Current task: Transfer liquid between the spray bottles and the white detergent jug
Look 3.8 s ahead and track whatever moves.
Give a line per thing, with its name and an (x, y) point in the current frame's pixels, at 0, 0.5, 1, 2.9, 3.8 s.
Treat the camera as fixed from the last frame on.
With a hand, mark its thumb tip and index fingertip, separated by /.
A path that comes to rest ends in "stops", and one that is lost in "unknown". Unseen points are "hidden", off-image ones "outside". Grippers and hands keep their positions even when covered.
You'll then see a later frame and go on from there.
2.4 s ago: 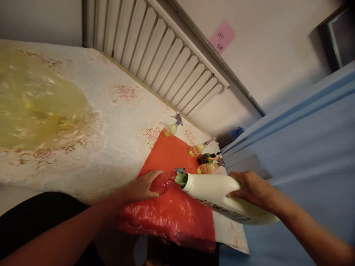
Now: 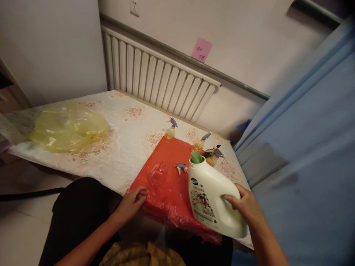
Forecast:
white detergent jug: (214, 198) (208, 192) (191, 189) (189, 194) (189, 194)
grey trigger spray head: (181, 168) (181, 168) (181, 168) (180, 168) (205, 131)
left hand: (146, 196)/(148, 190) (147, 198)/(150, 194) (148, 187)/(144, 174) (162, 182)/(153, 165) (158, 180)/(155, 160)
right hand: (223, 194)/(228, 196) (221, 196)/(223, 197) (205, 195)/(205, 195) (183, 167)/(180, 165) (200, 127)/(202, 130)

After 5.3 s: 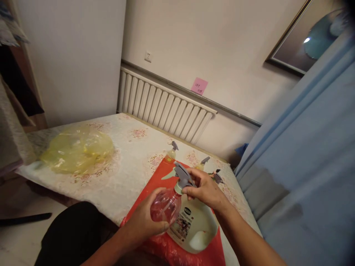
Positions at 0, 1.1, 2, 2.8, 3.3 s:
clear pink spray bottle: (165, 208) (169, 201) stops
grey trigger spray head: (181, 176) (187, 172) stops
left hand: (166, 221)/(168, 190) (168, 216)/(170, 183) (170, 214)/(168, 181) stops
right hand: (181, 191)/(179, 178) (180, 183)/(179, 174) stops

